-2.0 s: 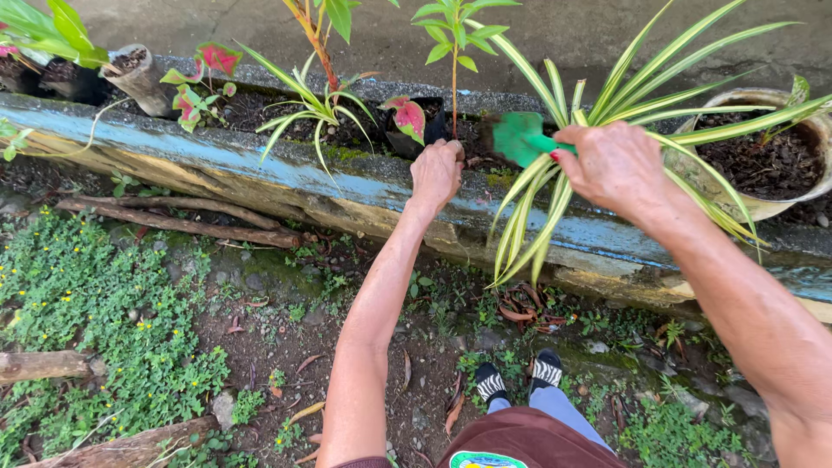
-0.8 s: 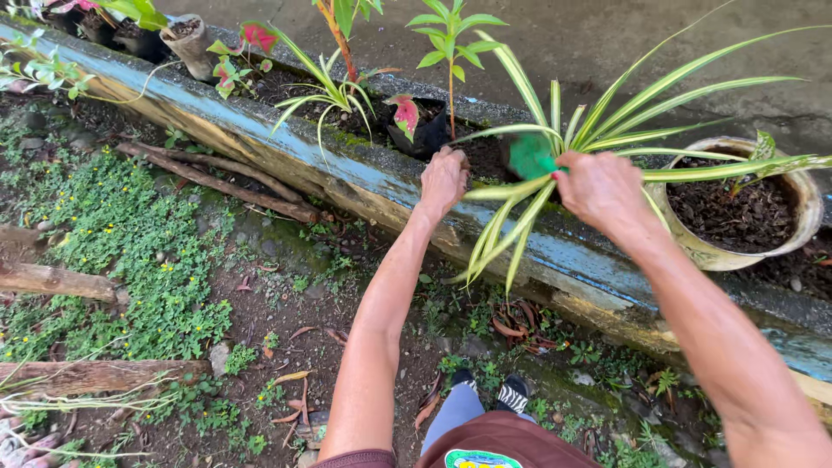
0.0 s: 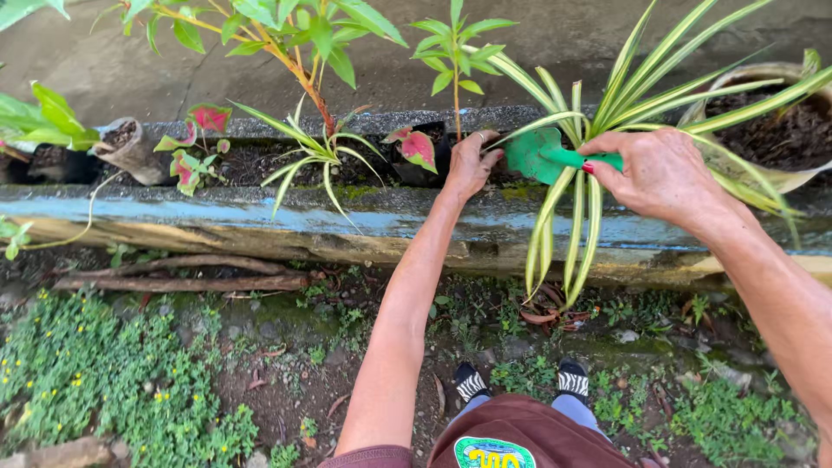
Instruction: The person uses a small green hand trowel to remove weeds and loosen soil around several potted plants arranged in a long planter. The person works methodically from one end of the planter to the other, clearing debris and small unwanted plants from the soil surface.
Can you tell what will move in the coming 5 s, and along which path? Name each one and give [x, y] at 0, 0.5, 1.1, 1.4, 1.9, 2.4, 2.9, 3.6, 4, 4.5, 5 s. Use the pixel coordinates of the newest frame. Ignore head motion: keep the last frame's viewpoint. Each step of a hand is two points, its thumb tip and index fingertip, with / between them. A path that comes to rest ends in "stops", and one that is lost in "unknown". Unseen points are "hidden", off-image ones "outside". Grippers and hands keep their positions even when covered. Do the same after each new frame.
small green hand trowel: [553, 156] [546, 160] [535, 160] [552, 160] [535, 161] [541, 156] [547, 155] [524, 167] [497, 191] [535, 166] [521, 195]
left hand: [500, 153]/[496, 134] [469, 165]/[480, 153] [474, 173]/[475, 151] [479, 176]/[474, 147] [479, 179]/[473, 150] [463, 170]/[470, 147] [451, 168]/[466, 141] [443, 176]/[453, 160] [444, 177]/[453, 162] [459, 182]/[466, 167] [464, 182]/[481, 160]
right hand: [586, 167]/[585, 152] [579, 147]/[576, 144] [563, 180]/[568, 170] [576, 184]/[576, 168] [560, 187]/[557, 169] [578, 175]/[581, 161] [589, 182]/[586, 154] [563, 195]/[558, 177] [524, 222]/[523, 203] [573, 190]/[566, 164] [551, 230]/[549, 210]

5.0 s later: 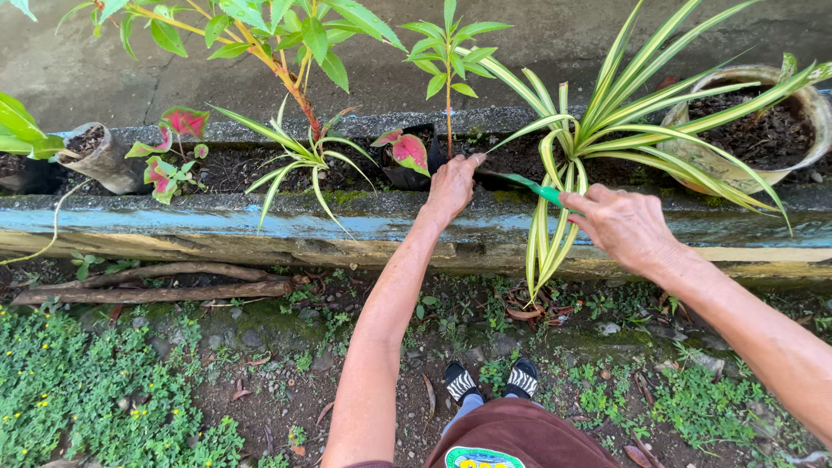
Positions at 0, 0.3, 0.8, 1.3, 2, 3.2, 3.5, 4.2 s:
small green hand trowel: [534, 189] [551, 162] [551, 181] [539, 186] [515, 151] [530, 148] [488, 139] [483, 133]
left hand: [465, 181]/[480, 157] [467, 173]/[473, 161] [473, 179]/[479, 160] [452, 170]/[459, 159] [452, 182]/[454, 176] [430, 138]/[417, 126] [434, 136]/[424, 124] [427, 161]/[419, 140]
right hand: [569, 221]/[564, 200] [606, 184]/[593, 161] [584, 208]/[581, 186] [571, 211]/[562, 189] [547, 177]/[545, 156] [584, 174]/[568, 149] [539, 159]/[529, 142] [529, 147]/[512, 128]

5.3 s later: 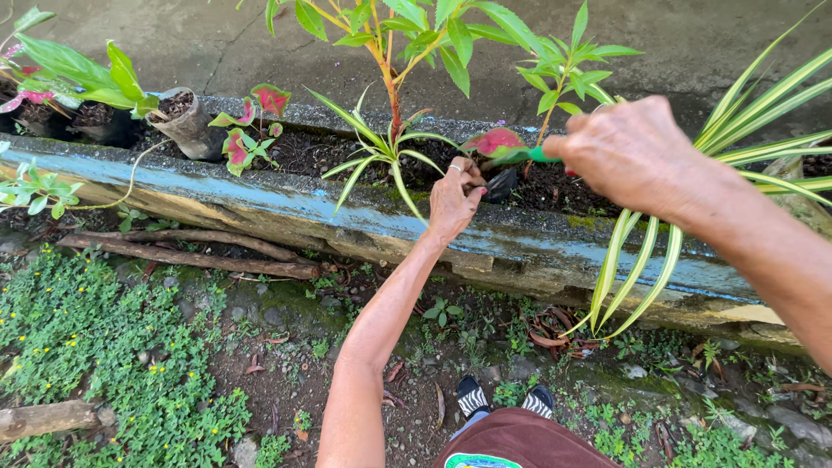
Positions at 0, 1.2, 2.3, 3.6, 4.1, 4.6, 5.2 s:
small green hand trowel: [525, 155] [524, 135] [529, 133] [534, 136] [549, 135] [535, 194] [499, 200]
left hand: [482, 188]/[472, 170] [467, 170]/[464, 144] [478, 162]/[478, 141] [450, 146]/[449, 145] [454, 142]/[450, 128] [418, 186]/[429, 164] [413, 199]/[422, 176]
right hand: [581, 155]/[561, 152] [547, 161]/[559, 143] [559, 157]/[562, 136] [563, 163]/[569, 136] [588, 162]/[595, 132] [578, 213]/[574, 187] [545, 225]/[534, 207]

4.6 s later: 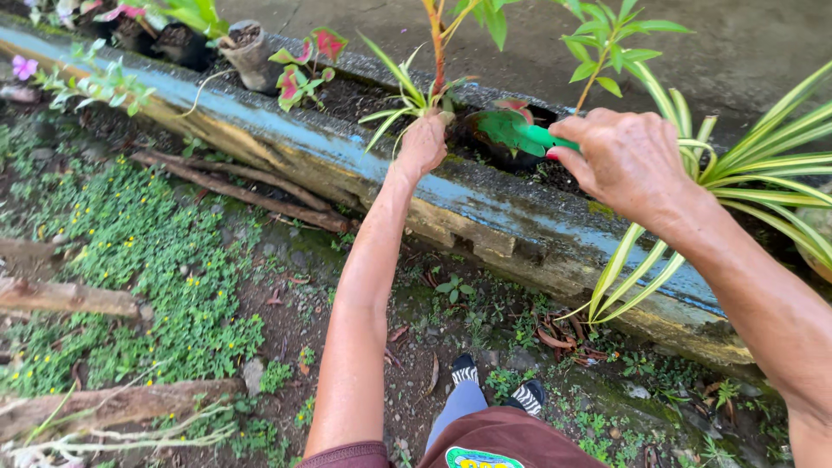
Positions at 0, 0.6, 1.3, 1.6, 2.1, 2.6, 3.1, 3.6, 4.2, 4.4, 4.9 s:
small green hand trowel: [517, 134] [493, 146] [484, 144] [466, 148] [490, 131] [487, 123] [497, 125] [503, 130] [457, 136] [469, 137] [438, 134]
left hand: [435, 137]/[450, 118] [429, 151]/[442, 129] [435, 157]/[441, 136] [453, 140]/[452, 115] [457, 142]/[454, 110] [452, 132]/[459, 112] [469, 117]/[460, 105] [476, 110]/[461, 105] [482, 114]/[468, 105] stops
right hand: [554, 159]/[557, 133] [531, 175]/[524, 157] [510, 185]/[507, 161] [491, 187]/[482, 162] [500, 161]/[512, 147] [493, 153]/[504, 139] [509, 156]/[515, 135] [518, 170]/[524, 153] [476, 165]/[471, 147] [486, 175]/[487, 154] [463, 155]/[458, 144]

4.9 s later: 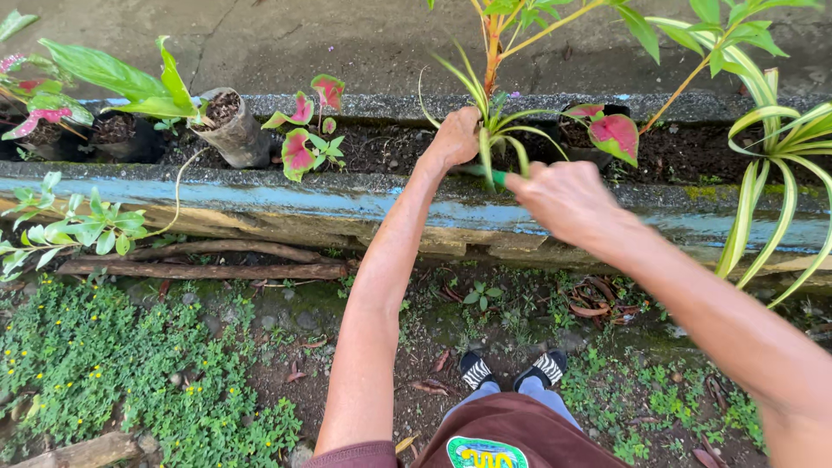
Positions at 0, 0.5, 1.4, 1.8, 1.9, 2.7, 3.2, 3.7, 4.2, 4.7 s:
small green hand trowel: [491, 174] [489, 163] [470, 159] [466, 162] [460, 164] [513, 175] [480, 155] [440, 129] [451, 119] [449, 124]
left hand: [494, 133]/[484, 126] [426, 146]/[427, 147] [446, 156]/[447, 155] [447, 151]/[444, 151] [440, 156]/[436, 154] [431, 148]/[428, 131] [434, 137]/[455, 109] [416, 144]/[424, 123] [441, 132]/[444, 131] [440, 140]/[441, 140]
right hand: [531, 192]/[518, 179] [519, 195]/[517, 176] [497, 172]/[498, 163] [496, 167]/[497, 165] [499, 179]/[492, 173] [537, 205]/[538, 180] [521, 181]/[503, 163] [472, 146]/[474, 143] [478, 130]/[483, 132] [481, 128]/[484, 129]

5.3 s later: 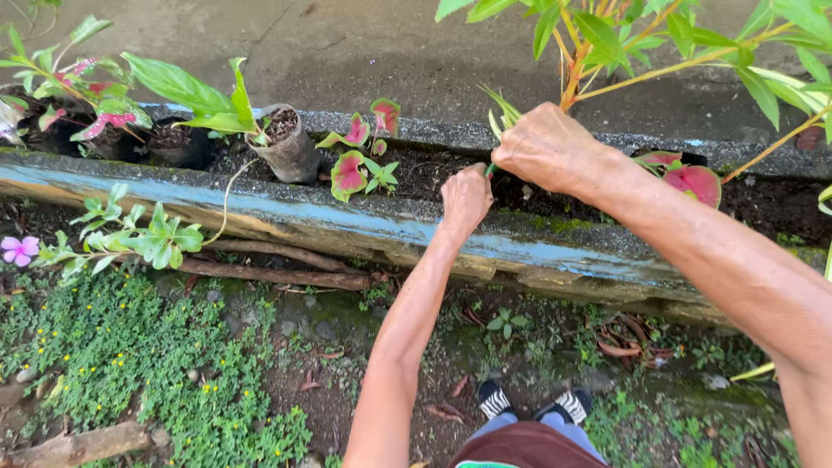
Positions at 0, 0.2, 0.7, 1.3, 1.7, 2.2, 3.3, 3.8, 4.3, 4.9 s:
small green hand trowel: [490, 169] [483, 158] [480, 160] hidden hidden hidden [491, 170] [556, 200] [589, 219] [560, 229]
left hand: [485, 174]/[482, 177] [473, 173]/[469, 168] [487, 174]/[476, 169] [476, 181]/[469, 175] [481, 181]/[470, 182] [486, 175]/[474, 168] [496, 167]/[482, 152] [486, 188]/[490, 183] [492, 202]/[495, 189] [405, 227]/[403, 224]
right hand: [527, 155]/[534, 158] [515, 161]/[521, 160] [492, 172]/[482, 147] [482, 174]/[478, 170] [489, 170]/[484, 169] [485, 168]/[484, 168] [525, 171]/[514, 160] [596, 216]/[613, 200] [614, 256]/[624, 227] [603, 250]/[591, 225]

